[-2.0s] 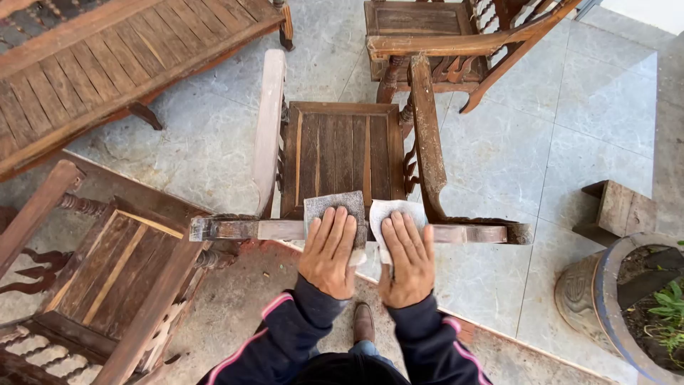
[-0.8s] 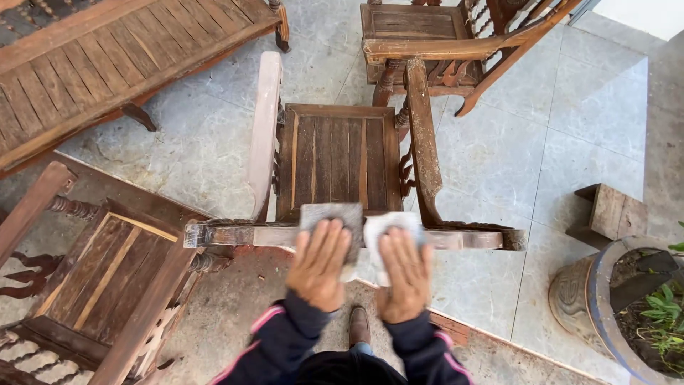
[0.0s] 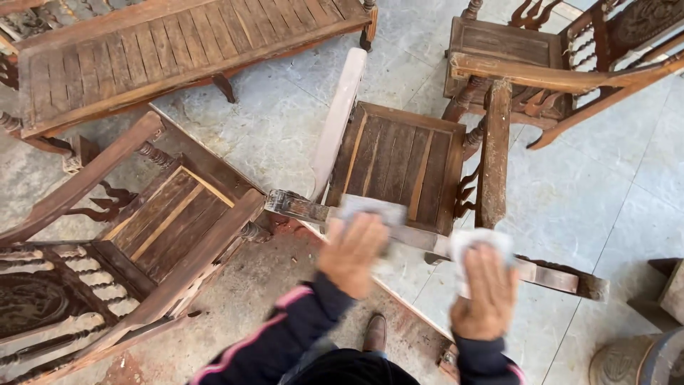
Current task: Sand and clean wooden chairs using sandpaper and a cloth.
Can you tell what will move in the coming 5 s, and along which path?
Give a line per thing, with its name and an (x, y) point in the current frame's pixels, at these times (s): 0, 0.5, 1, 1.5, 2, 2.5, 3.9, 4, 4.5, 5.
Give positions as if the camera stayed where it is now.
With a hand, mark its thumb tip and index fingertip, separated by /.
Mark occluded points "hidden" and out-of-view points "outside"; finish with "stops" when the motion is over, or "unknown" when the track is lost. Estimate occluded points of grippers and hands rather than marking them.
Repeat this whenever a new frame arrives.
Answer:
grey sandpaper pad with white backing: (370, 218) (342, 210) (397, 228) (401, 230) (415, 231) (427, 226) (352, 220) (335, 206) (364, 218) (363, 216)
folded white sandpaper with green back: (481, 255) (496, 248) (440, 236) (475, 252) (476, 245) (481, 245) (478, 244) (477, 241) (470, 237) (432, 230)
left hand: (366, 255)/(379, 227) (362, 242)/(355, 211) (419, 269)/(415, 233) (392, 267)/(410, 243) (433, 274)/(432, 240) (426, 260)/(440, 235) (361, 245)/(364, 223) (349, 233)/(345, 209) (372, 245)/(363, 215) (380, 248)/(380, 215)
right hand: (462, 277)/(464, 252) (476, 272)/(480, 247) (436, 262)/(439, 235) (463, 277)/(463, 250) (460, 268)/(465, 242) (462, 270)/(470, 241) (463, 268)/(470, 241) (463, 269)/(468, 240) (453, 264)/(462, 237) (417, 257)/(425, 226)

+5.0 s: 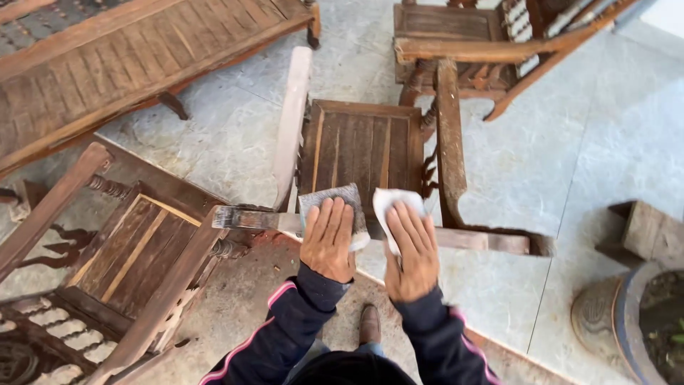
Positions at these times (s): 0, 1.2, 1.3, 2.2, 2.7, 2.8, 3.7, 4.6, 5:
grey sandpaper pad with white backing: (332, 211) (331, 210) (331, 211) (329, 211) (335, 209) (331, 211) (381, 229) (384, 215) (375, 222)
folded white sandpaper with green back: (400, 214) (402, 229) (447, 226) (443, 234) (395, 225) (457, 234) (432, 235) (427, 220) (423, 225)
left hand: (354, 240)/(348, 208) (342, 242)/(344, 211) (337, 241)/(344, 211) (337, 241)/(342, 208) (342, 240)/(346, 208) (338, 241)/(343, 209) (401, 268)/(398, 235) (402, 251)/(396, 220) (390, 255)/(388, 225)
right hand: (390, 243)/(392, 211) (413, 255)/(410, 222) (442, 253)/(442, 222) (432, 258)/(436, 232) (394, 255)/(390, 223) (463, 262)/(448, 228) (418, 271)/(423, 233) (416, 255)/(419, 217) (410, 260)/(413, 224)

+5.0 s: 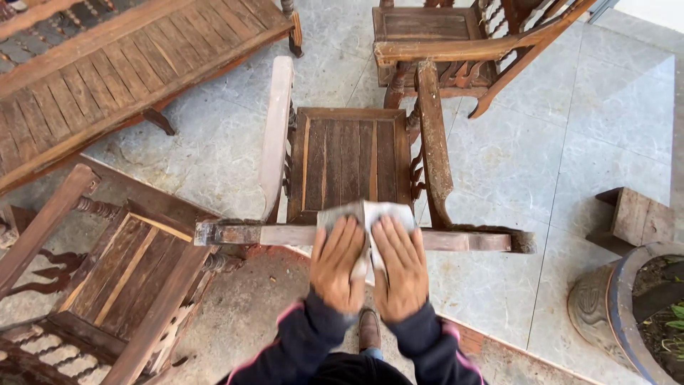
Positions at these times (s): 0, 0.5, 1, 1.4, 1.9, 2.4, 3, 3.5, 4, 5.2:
grey sandpaper pad with white backing: (343, 226) (344, 236) (343, 225) (352, 229) (388, 240) (422, 229) (432, 252) (438, 234) (437, 247) (413, 236)
folded white sandpaper with green back: (389, 226) (397, 237) (390, 229) (407, 225) (462, 246) (473, 230) (483, 258) (484, 232) (485, 251) (470, 249)
left hand: (359, 257)/(356, 228) (362, 270)/(359, 238) (363, 262)/(359, 231) (365, 262)/(366, 233) (422, 276)/(405, 235) (445, 256)/(439, 228) (450, 281)/(455, 254) (461, 262)/(461, 232) (468, 276)/(464, 249) (432, 270)/(430, 240)
right hand: (379, 261)/(380, 225) (386, 271)/(385, 236) (380, 261)/(379, 226) (394, 253)/(395, 222) (452, 270)/(451, 243) (474, 257)/(469, 225) (480, 284)/(478, 258) (486, 260)/(480, 229) (491, 286)/(483, 251) (465, 274)/(463, 252)

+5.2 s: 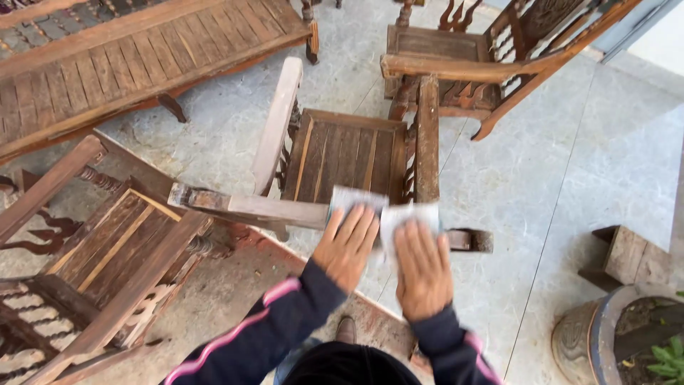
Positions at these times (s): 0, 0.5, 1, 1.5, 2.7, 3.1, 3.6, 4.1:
grey sandpaper pad with white backing: (358, 210) (321, 182) (275, 183) (275, 184) (267, 184) stops
folded white sandpaper with green back: (410, 228) (394, 215) (351, 212) (345, 208) (333, 218) (331, 202) (337, 203) (368, 212)
left hand: (373, 245)/(373, 215) (333, 213)/(333, 185) (287, 207)/(287, 183) (289, 207)/(287, 184) (281, 208)/(281, 184) (282, 210)/(282, 185) stops
right hand: (404, 252)/(402, 229) (381, 240)/(380, 212) (337, 240)/(336, 209) (340, 237)/(336, 211) (335, 246)/(335, 218) (336, 232)/(332, 201) (330, 230)/(335, 199) (360, 231)/(361, 210)

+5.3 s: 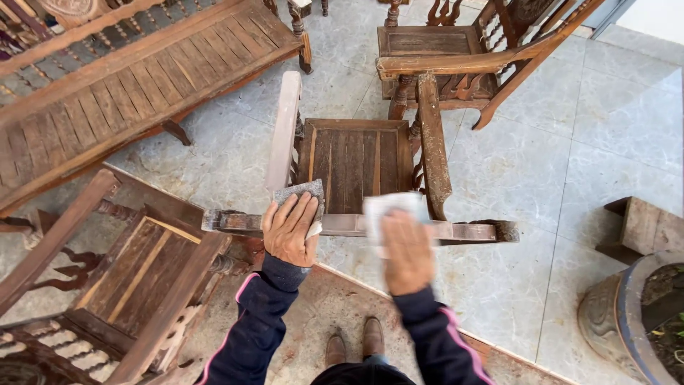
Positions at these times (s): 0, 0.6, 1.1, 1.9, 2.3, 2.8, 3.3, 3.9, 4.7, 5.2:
grey sandpaper pad with white backing: (298, 202) (297, 199) (342, 206) (422, 214) (468, 224) (465, 214) (464, 205) (479, 221) (472, 222) (488, 238)
folded white sandpaper with green back: (395, 218) (434, 219) (531, 232) (474, 218) (564, 257) (555, 255) (553, 263) (520, 234) (508, 207) (533, 222)
left hand: (314, 225)/(313, 200) (316, 222)/(313, 199) (349, 232)/(353, 212) (433, 244)/(442, 210) (480, 253)/(490, 229) (484, 243)/(488, 217) (499, 231)/(484, 200) (499, 249)/(499, 224) (479, 250)/(491, 223) (496, 261)/(503, 239)
right hand: (393, 236)/(391, 219) (414, 241)/(418, 215) (525, 259)/(540, 238) (487, 239)/(482, 233) (585, 272)/(576, 264) (579, 271)/(564, 268) (575, 274)/(562, 273) (524, 253)/(521, 240) (514, 235)/(512, 212) (530, 241)/(531, 220)

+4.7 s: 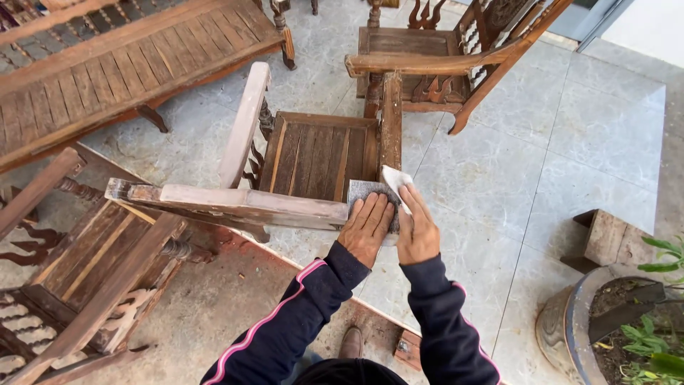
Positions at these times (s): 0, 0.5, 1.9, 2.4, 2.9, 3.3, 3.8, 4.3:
grey sandpaper pad with white backing: (372, 202) (382, 218) (314, 199) (276, 186) (209, 173) (209, 169) (206, 165) (207, 164)
folded white sandpaper with green back: (399, 187) (422, 204) (423, 205) (423, 210) (314, 205) (321, 202) (356, 206) (356, 192)
left hand: (379, 231)/(389, 204) (389, 242)/(394, 219) (319, 221)/(316, 194) (293, 209)/(288, 186) (228, 188)/(220, 168) (226, 187)/(217, 165) (221, 181)/(215, 163) (222, 179)/(217, 163)
right hand: (402, 215)/(402, 192) (418, 222)/(421, 202) (419, 223)/(428, 204) (421, 230)/(431, 211) (307, 237)/(307, 207) (319, 232)/(318, 205) (344, 233)/(348, 213) (346, 217)/(345, 218)

